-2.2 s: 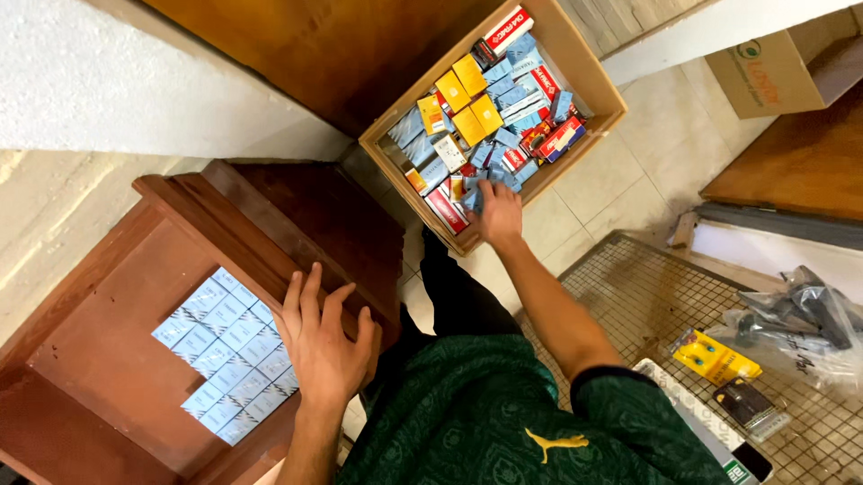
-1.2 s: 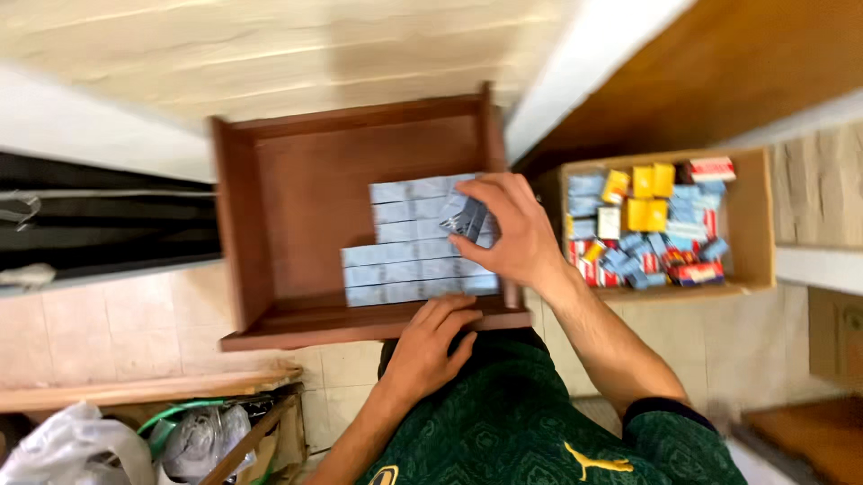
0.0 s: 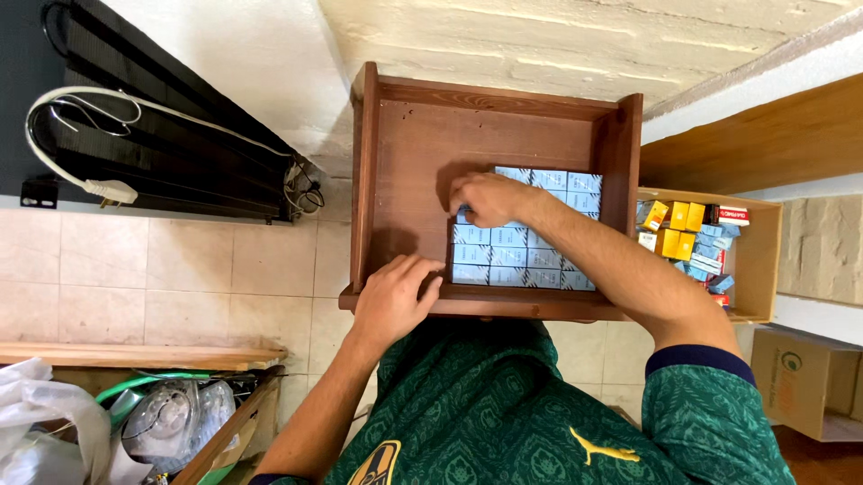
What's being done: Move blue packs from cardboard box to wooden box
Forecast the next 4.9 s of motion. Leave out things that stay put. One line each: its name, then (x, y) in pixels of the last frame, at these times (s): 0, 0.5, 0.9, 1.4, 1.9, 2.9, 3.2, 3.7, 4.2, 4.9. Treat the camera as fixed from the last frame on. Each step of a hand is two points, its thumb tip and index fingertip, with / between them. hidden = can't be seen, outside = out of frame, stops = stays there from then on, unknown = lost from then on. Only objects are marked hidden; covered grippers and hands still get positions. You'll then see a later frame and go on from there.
pair of light blue packs: (464, 214) (469, 212) (472, 211) (467, 211) (452, 195) (463, 194) (468, 207) stops
left hand: (438, 281)/(439, 270) (444, 277)/(440, 260) (471, 262)/(460, 212) (450, 227)/(448, 216) (446, 228)/(449, 215) (466, 212)/(448, 172) (455, 209)/(453, 186) (452, 213)/(454, 201) (451, 214)/(453, 202) (652, 253)/(657, 238)
right hand: (467, 217)/(449, 214) (473, 207)/(453, 203) (473, 208)/(452, 202) (478, 217)/(455, 205) (454, 211)/(453, 188) (485, 216)/(455, 169) (477, 217)/(464, 184) (468, 210)/(472, 193) (484, 206)/(485, 178) (755, 327)/(759, 324)

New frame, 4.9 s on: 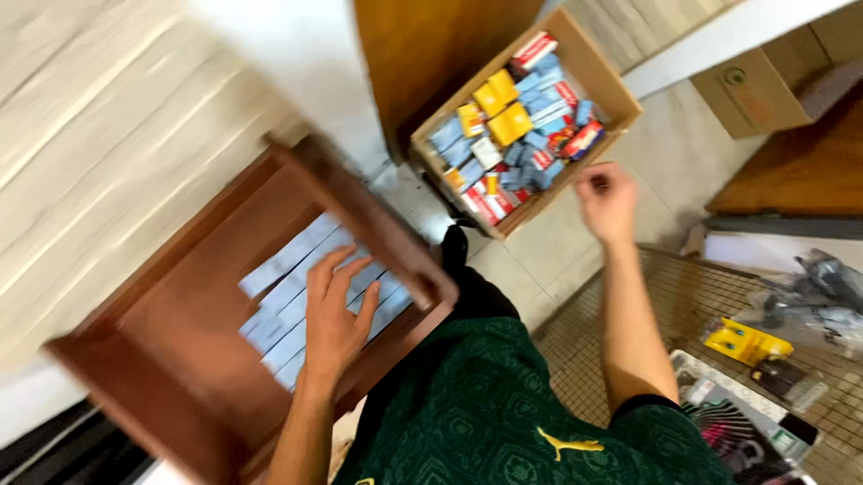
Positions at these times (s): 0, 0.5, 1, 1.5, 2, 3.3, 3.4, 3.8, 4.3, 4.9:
small light blue pack: hidden hidden hidden hidden hidden (313, 302) (294, 318) (283, 320) (272, 307) (271, 295)
left hand: (370, 283)/(368, 262) (405, 205)/(409, 198) (403, 206)/(409, 199) (402, 207)/(408, 202) (405, 205)/(411, 200) (331, 345)/(281, 285) (306, 357)/(264, 303) (235, 347)/(223, 334) (238, 353)/(238, 326) (247, 312)/(246, 279)
right hand: (584, 178)/(583, 174) (509, 188)/(498, 158) (511, 182)/(499, 156) (510, 172)/(503, 167) (517, 182)/(494, 165) (370, 307)/(344, 304) (342, 325)/(319, 326) (334, 356)/(303, 355) (293, 329)/(265, 302) (291, 305)/(265, 287)

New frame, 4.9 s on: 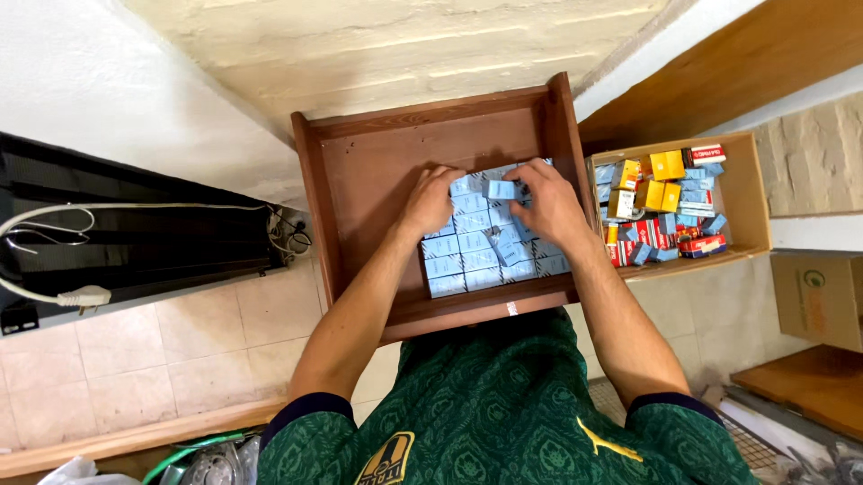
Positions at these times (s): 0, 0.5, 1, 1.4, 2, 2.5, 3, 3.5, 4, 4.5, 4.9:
small light blue pack: (502, 190) (427, 183) (432, 186) (437, 185) (425, 175) (420, 185) (424, 184) (422, 178) (411, 170) (394, 162) (421, 180)
small light blue pack: (507, 247) (507, 247) (507, 247) (507, 247) (507, 247) (507, 247) (507, 247) (507, 247) (487, 242) (422, 198) (426, 199)
left hand: (445, 197)/(462, 172) (403, 193)/(413, 175) (411, 197)/(420, 182) (412, 195)/(425, 183) (407, 201)/(416, 179) (401, 191)/(408, 176) (412, 199)/(420, 178) (416, 195)/(418, 173) (403, 185)/(405, 166) (386, 175)/(388, 156) (407, 191)/(415, 172)
right hand: (508, 208)/(504, 181) (426, 204)/(419, 174) (419, 185)/(430, 166) (429, 169)/(436, 170) (419, 187)/(424, 171) (430, 194)/(420, 177) (502, 245)/(485, 205) (505, 271)/(501, 224) (487, 253)/(493, 226) (434, 203)/(419, 191) (441, 191)/(440, 182)

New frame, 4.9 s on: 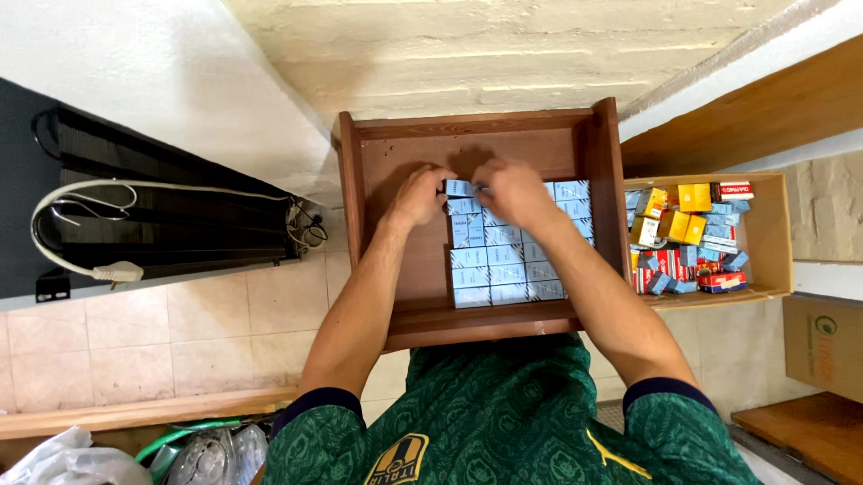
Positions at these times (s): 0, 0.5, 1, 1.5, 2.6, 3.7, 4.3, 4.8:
small light blue pack: (458, 187) (460, 189) (461, 191) (460, 194) (463, 191) (464, 209) stops
small light blue pack: (552, 239) (552, 239) (552, 239) (552, 239) (510, 218) (456, 192) (463, 196) (464, 195)
left hand: (444, 197)/(454, 179) (440, 195)/(449, 179) (447, 196)/(441, 178) (439, 201)/(439, 181) (447, 220)/(474, 217) (447, 245)/(450, 220) (447, 239)/(452, 222) (451, 236)/(447, 215)
right hand: (480, 201)/(479, 192) (479, 188)/(471, 181) (475, 193)/(468, 183) (543, 198)/(543, 178) (508, 230)/(507, 215) (456, 207)/(440, 182) (465, 199)/(448, 185) (463, 195)/(458, 189)

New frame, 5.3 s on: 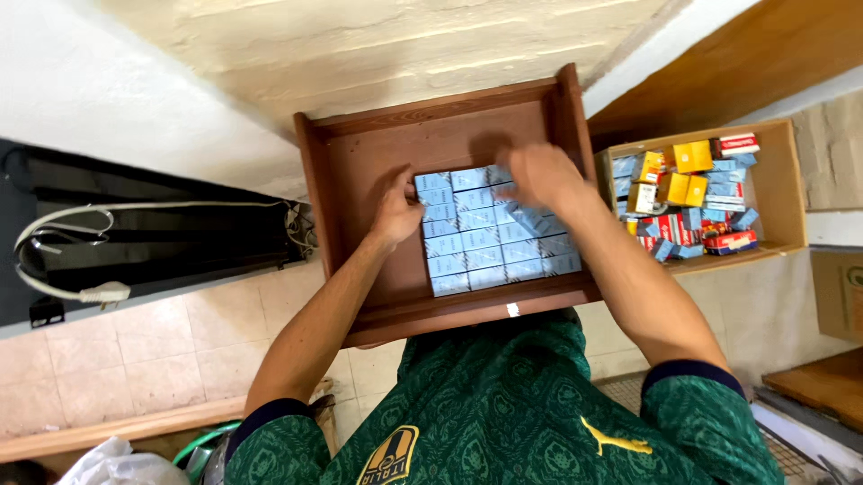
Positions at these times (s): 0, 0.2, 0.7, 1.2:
small light blue pack: (535, 218) (529, 211) (700, 221) (789, 252)
left hand: (421, 209)/(408, 172) (423, 206)/(418, 175) (488, 226)/(485, 183) (698, 295)/(721, 244)
right hand: (493, 197)/(505, 179) (522, 231)/(521, 201) (632, 239)/(644, 214) (678, 269)/(689, 247)

